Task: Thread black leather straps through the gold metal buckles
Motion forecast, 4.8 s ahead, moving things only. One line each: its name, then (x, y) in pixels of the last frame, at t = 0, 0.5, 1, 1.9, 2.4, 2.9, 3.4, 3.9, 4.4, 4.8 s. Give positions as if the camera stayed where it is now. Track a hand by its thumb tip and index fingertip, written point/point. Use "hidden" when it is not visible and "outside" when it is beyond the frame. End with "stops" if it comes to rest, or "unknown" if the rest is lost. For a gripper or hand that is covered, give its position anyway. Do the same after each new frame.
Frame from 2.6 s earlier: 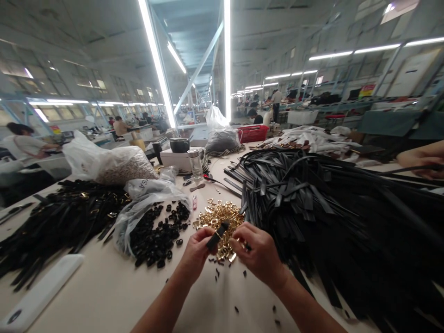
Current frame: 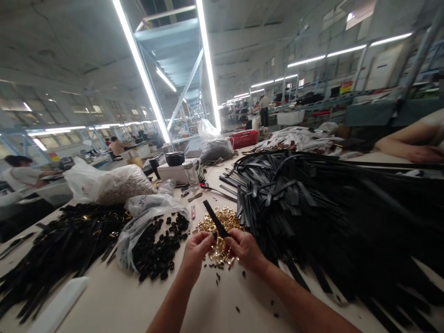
black leather strap: (216, 221) (214, 224) (215, 228) (209, 239) (202, 235) (202, 234) hidden hidden hidden hidden
left hand: (213, 237)/(213, 240) (216, 239)/(214, 238) (223, 248)/(223, 244) (212, 237)/(217, 242) (219, 244)/(220, 241) (218, 237)/(225, 237) unknown
right hand: (225, 238)/(225, 244) (224, 242)/(225, 248) (225, 248)/(225, 253) (222, 251)/(221, 255) (221, 249)/(221, 254) (220, 244)/(217, 243) unknown

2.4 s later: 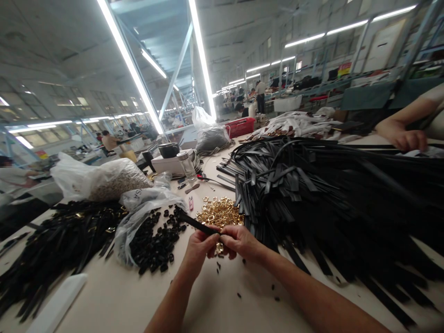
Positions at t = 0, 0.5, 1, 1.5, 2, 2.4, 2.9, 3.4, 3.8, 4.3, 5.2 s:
black leather strap: hidden hidden hidden hidden hidden hidden hidden hidden hidden (232, 194) (219, 235)
right hand: (220, 239)/(221, 244) (219, 234)/(215, 233) unknown

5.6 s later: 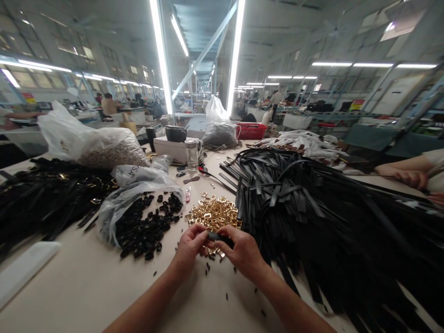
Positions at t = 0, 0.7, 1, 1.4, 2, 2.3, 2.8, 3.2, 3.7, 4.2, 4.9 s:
black leather strap: (219, 238) (225, 241) (226, 243) (227, 235) (224, 242) (223, 244) (221, 241) (220, 236) (219, 240) (219, 238) (223, 236)
small black keeper loop: hidden hidden hidden hidden hidden hidden hidden hidden hidden (164, 212) (208, 228)
left hand: (209, 231)/(206, 232) (216, 241)/(218, 235) (216, 243)/(218, 241) (211, 238)/(211, 243) (213, 234)/(211, 247) (215, 236)/(213, 249) (201, 225)/(203, 232) (164, 237)/(164, 220) (172, 224)/(174, 214) (164, 214)/(167, 214) (207, 224)/(204, 225)
right hand: (215, 242)/(218, 237) (223, 243)/(224, 245) (223, 244)/(225, 247) (229, 236)/(230, 238) (219, 244)/(218, 239) (218, 243)/(217, 242) (223, 240)/(227, 246) (225, 237)/(228, 242) (224, 240)/(226, 244) (223, 241)/(226, 244) (224, 236)/(226, 239)

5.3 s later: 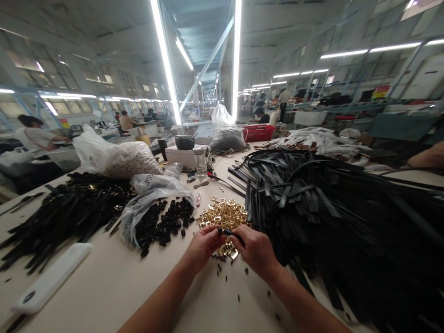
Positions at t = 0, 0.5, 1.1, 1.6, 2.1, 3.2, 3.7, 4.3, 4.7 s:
black leather strap: (234, 236) (236, 236) (234, 235) (227, 240) hidden (230, 241) (231, 244) (239, 226) (240, 225)
small black keeper loop: (221, 231) (223, 231) (224, 232) (225, 239) hidden hidden hidden hidden hidden
left hand: (220, 231)/(219, 228) (221, 233)/(217, 233) (220, 231)/(218, 234) (227, 238)/(225, 236) (235, 248)/(232, 248) (229, 239)/(228, 236) (229, 237)/(226, 226) (205, 236)/(203, 234) (207, 241)/(207, 241)
right hand: (232, 236)/(235, 239) (232, 236)/(234, 238) (231, 236)/(233, 239) (230, 240)/(234, 246) (228, 244)/(225, 225) (224, 246)/(228, 233) (229, 242)/(232, 243) (241, 228)/(240, 230) (241, 228)/(240, 229)

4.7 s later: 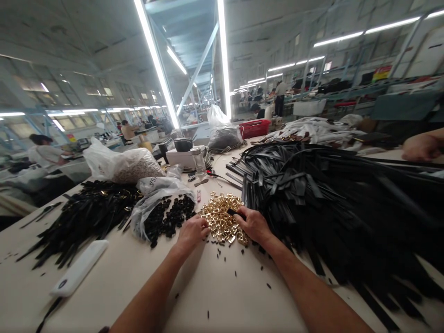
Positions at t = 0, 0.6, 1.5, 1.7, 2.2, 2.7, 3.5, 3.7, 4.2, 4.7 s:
black leather strap: (236, 214) (235, 215) (232, 217) (231, 217) (225, 217) (224, 217) (226, 224) stops
gold metal buckle: hidden (213, 217) (213, 219) (213, 217) (218, 220) (221, 223) (219, 221) (217, 220) (218, 221) (223, 223)
left hand: (208, 230)/(208, 230) (216, 217)/(216, 218) (215, 217)/(211, 219) (215, 216)/(213, 216) (219, 219)/(217, 222) (226, 224)/(222, 228) (217, 217)/(218, 215) (216, 217)/(218, 219) (218, 218)/(220, 216) (222, 224)/(222, 220)
right hand: (236, 215)/(236, 217) (236, 216)/(235, 217) (233, 218)/(234, 221) (232, 219)/(232, 222) (225, 220)/(225, 222) (223, 221)/(225, 223) (224, 226)/(224, 230) stops

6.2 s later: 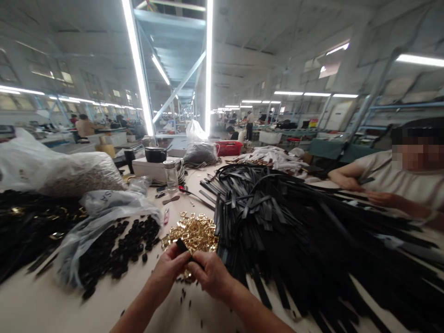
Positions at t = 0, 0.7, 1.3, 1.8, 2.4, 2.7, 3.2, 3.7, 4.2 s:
black leather strap: (186, 252) (188, 247) (185, 248) (188, 251) (189, 248) (191, 250) (188, 261) (197, 245) (198, 234)
gold metal buckle: hidden hidden hidden hidden (194, 252) (195, 252) (190, 261) (190, 257) (192, 252)
left hand: (194, 253)/(193, 246) (191, 255)/(190, 249) (189, 250)/(187, 247) (190, 252)/(190, 248) (190, 251)/(189, 248) (193, 255)/(192, 253) (190, 259)/(190, 251) (188, 258)/(187, 253) (192, 254)/(191, 255)
right hand: (190, 266)/(190, 274) (194, 253)/(199, 268) (197, 258)/(194, 264) (194, 258)/(193, 266) (196, 257)/(197, 266) (197, 255)/(199, 267) (191, 261)/(194, 272) (208, 241)/(202, 241) (189, 260)/(186, 251)

